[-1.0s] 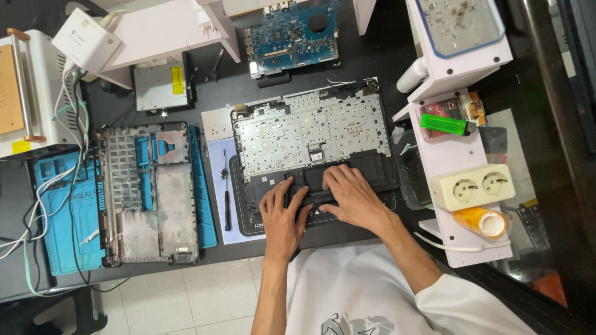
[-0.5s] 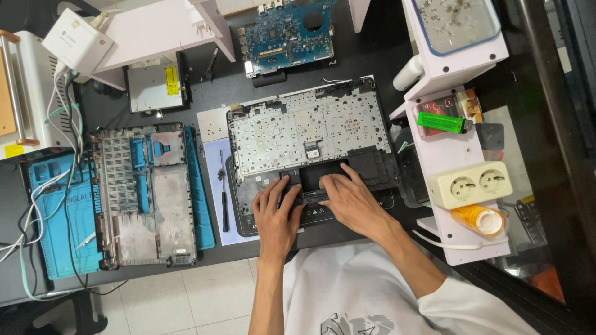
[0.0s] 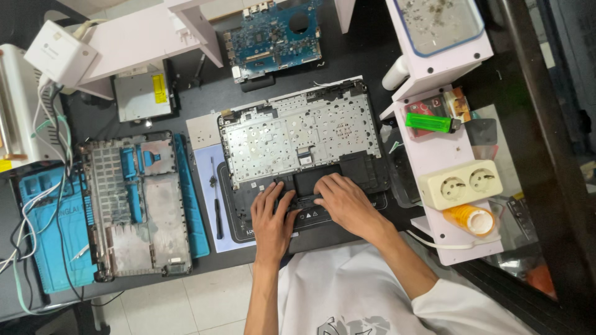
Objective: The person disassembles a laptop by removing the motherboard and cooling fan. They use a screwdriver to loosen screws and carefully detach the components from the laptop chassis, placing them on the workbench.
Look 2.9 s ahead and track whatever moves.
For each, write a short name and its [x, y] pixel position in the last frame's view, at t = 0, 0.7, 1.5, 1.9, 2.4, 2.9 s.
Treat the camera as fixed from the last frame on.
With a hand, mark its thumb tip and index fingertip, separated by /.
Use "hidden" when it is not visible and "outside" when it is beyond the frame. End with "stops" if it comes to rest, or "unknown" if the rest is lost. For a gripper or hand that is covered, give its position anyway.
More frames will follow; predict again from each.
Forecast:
left hand: [296, 210]/[292, 192] [301, 207]/[293, 189] [295, 207]/[289, 188] [285, 210]/[279, 191] [282, 206]/[277, 187] [281, 204]/[278, 183]

